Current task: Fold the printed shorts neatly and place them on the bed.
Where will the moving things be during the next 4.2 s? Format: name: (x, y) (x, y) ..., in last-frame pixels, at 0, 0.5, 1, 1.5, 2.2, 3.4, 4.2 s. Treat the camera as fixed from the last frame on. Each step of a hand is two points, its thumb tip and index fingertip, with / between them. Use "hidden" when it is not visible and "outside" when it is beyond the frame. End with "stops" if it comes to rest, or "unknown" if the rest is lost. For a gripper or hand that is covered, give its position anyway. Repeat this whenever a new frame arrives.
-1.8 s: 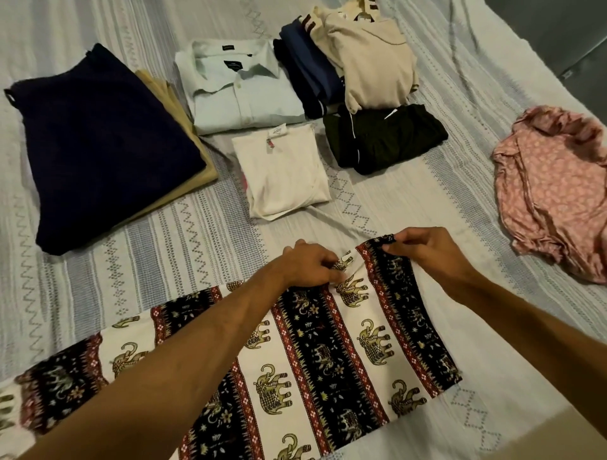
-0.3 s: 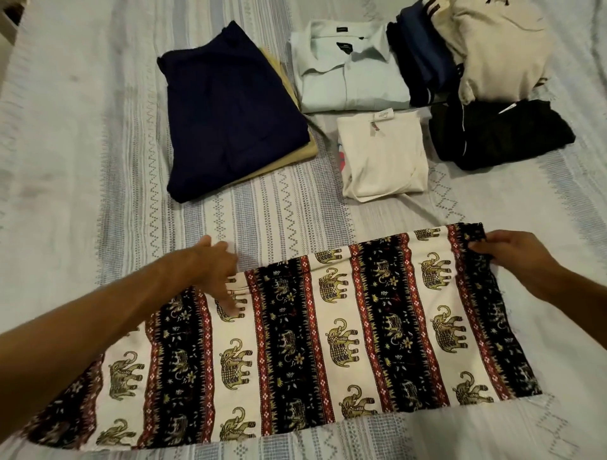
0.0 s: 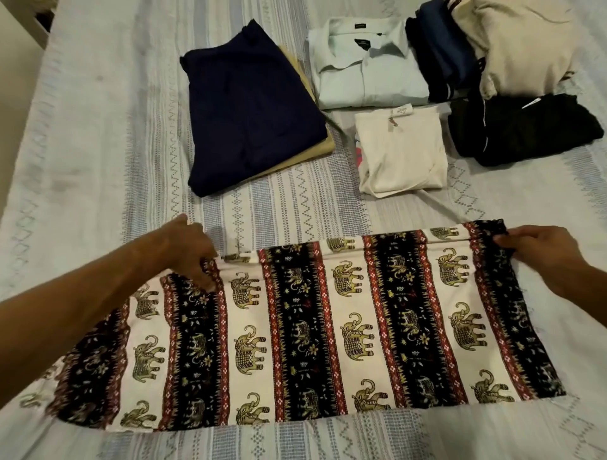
elephant-print shorts: (289, 332) (294, 331) (290, 336) (282, 339) (284, 337) (283, 357) (280, 360)
left hand: (223, 288)/(208, 268) (241, 261)/(214, 275) (226, 280)/(219, 258) (206, 286)/(222, 259) (208, 283)/(200, 272) (189, 334)/(195, 319) (187, 328)/(198, 303)
right hand: (496, 238)/(504, 234) (416, 238)/(424, 206) (262, 274)/(250, 254) (229, 278)/(217, 264) (318, 267)/(334, 271) (513, 303)/(496, 285) (497, 287)/(497, 271)

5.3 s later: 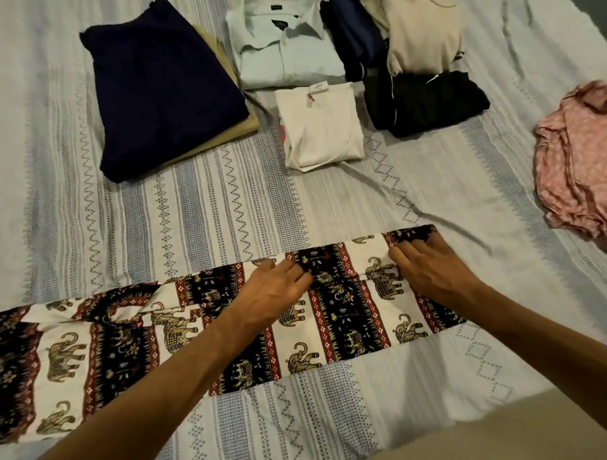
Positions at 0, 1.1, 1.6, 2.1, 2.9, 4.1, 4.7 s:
elephant-print shorts: (216, 327) (227, 332) (197, 339) (208, 334) (248, 324) (90, 365) (35, 376)
left hand: (287, 303)/(296, 283) (153, 322)/(150, 287) (63, 327)/(52, 291) (29, 329)/outside (364, 267)/(341, 234) outside outside
right hand: (404, 265)/(400, 257) (220, 301)/(222, 256) (212, 303)/(224, 266) (352, 256)/(361, 227) (410, 237)/(423, 248) (76, 311)/(86, 315) outside

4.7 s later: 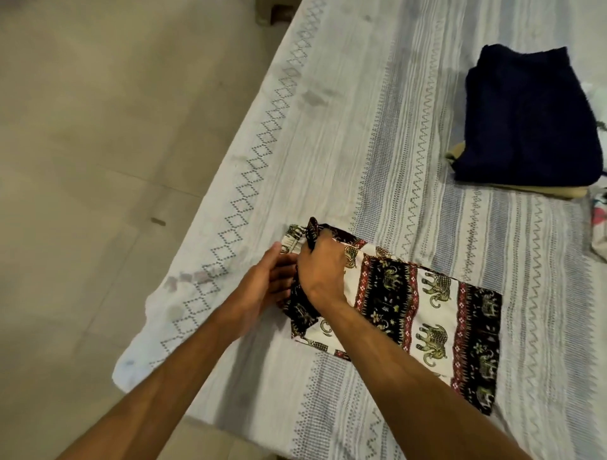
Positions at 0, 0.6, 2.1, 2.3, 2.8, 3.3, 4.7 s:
elephant-print shorts: (391, 308) (390, 307) (460, 336) (501, 349) (533, 361) (525, 364) (592, 377)
left hand: (282, 243)/(302, 262) (315, 258)/(297, 252) (443, 290)/(419, 280) (523, 308)/(500, 298) outside (599, 369)/(580, 337) outside/(588, 349)
right hand: (311, 239)/(318, 237) (328, 244)/(324, 250) outside outside outside (597, 391)/(581, 376) outside

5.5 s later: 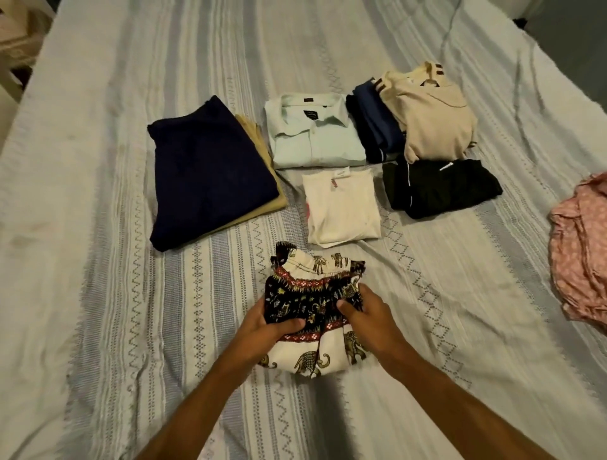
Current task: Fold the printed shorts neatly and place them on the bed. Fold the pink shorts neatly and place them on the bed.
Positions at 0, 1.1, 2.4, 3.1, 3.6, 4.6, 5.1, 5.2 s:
elephant-print shorts: (313, 311) (288, 271) (288, 271) (288, 271) (288, 271) hidden hidden hidden
pink patterned shorts: (581, 251) (581, 251) outside (606, 336) outside hidden hidden hidden
left hand: (307, 326)/(291, 293) (339, 342)/(322, 342) (506, 340)/(499, 336) (484, 320)/(498, 317) outside unknown
right hand: (340, 302)/(339, 286) (390, 341)/(389, 343) (594, 448)/(574, 443) outside outside unknown

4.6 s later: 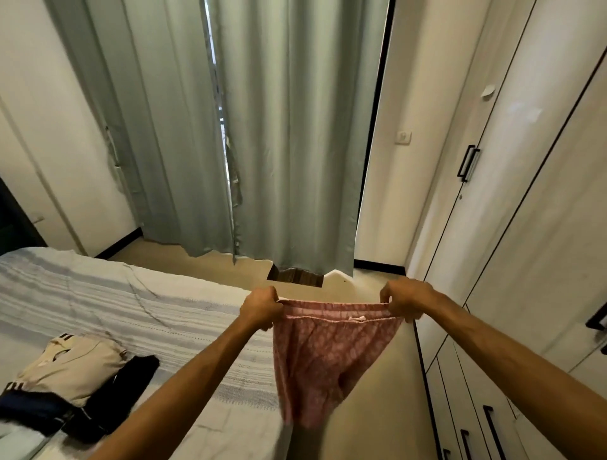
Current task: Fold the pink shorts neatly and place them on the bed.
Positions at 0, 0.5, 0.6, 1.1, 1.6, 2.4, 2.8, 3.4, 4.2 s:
pink patterned shorts: (327, 351) (333, 356) (329, 351) (313, 330) (282, 312) (333, 266) (360, 246) (367, 293) (361, 252)
left hand: (281, 308)/(275, 307) (286, 298)/(298, 300) (280, 294)/(292, 296) (269, 293)/(271, 288) (290, 228)/(299, 232) (265, 212)/(275, 218) (313, 206)/(304, 213) (325, 202)/(329, 203) (314, 188)/(315, 186)
right hand: (386, 311)/(383, 309) (378, 329)/(382, 333) (373, 321)/(381, 327) (368, 292)/(359, 280) (347, 256)/(336, 246) (381, 198)/(379, 206) (419, 158)/(417, 162) (430, 193)/(437, 209) (415, 225)/(404, 208)

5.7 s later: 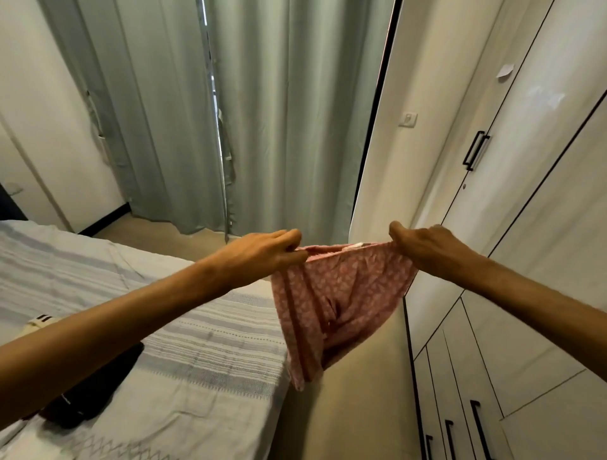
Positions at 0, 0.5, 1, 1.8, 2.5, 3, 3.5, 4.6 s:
pink patterned shorts: (334, 299) (337, 368) (345, 334) (329, 332) (276, 250) (179, 409) outside (182, 419)
left hand: (305, 261)/(293, 257) (331, 372)/(366, 337) (320, 313)/(329, 298) (319, 273)/(314, 266) (254, 240)/(254, 218) outside outside (163, 434)/(146, 436)
right hand: (406, 248)/(399, 240) (349, 271)/(388, 243) (364, 323)/(339, 254) (358, 276)/(357, 270) (285, 228)/(282, 229) outside outside (183, 441)/(199, 437)

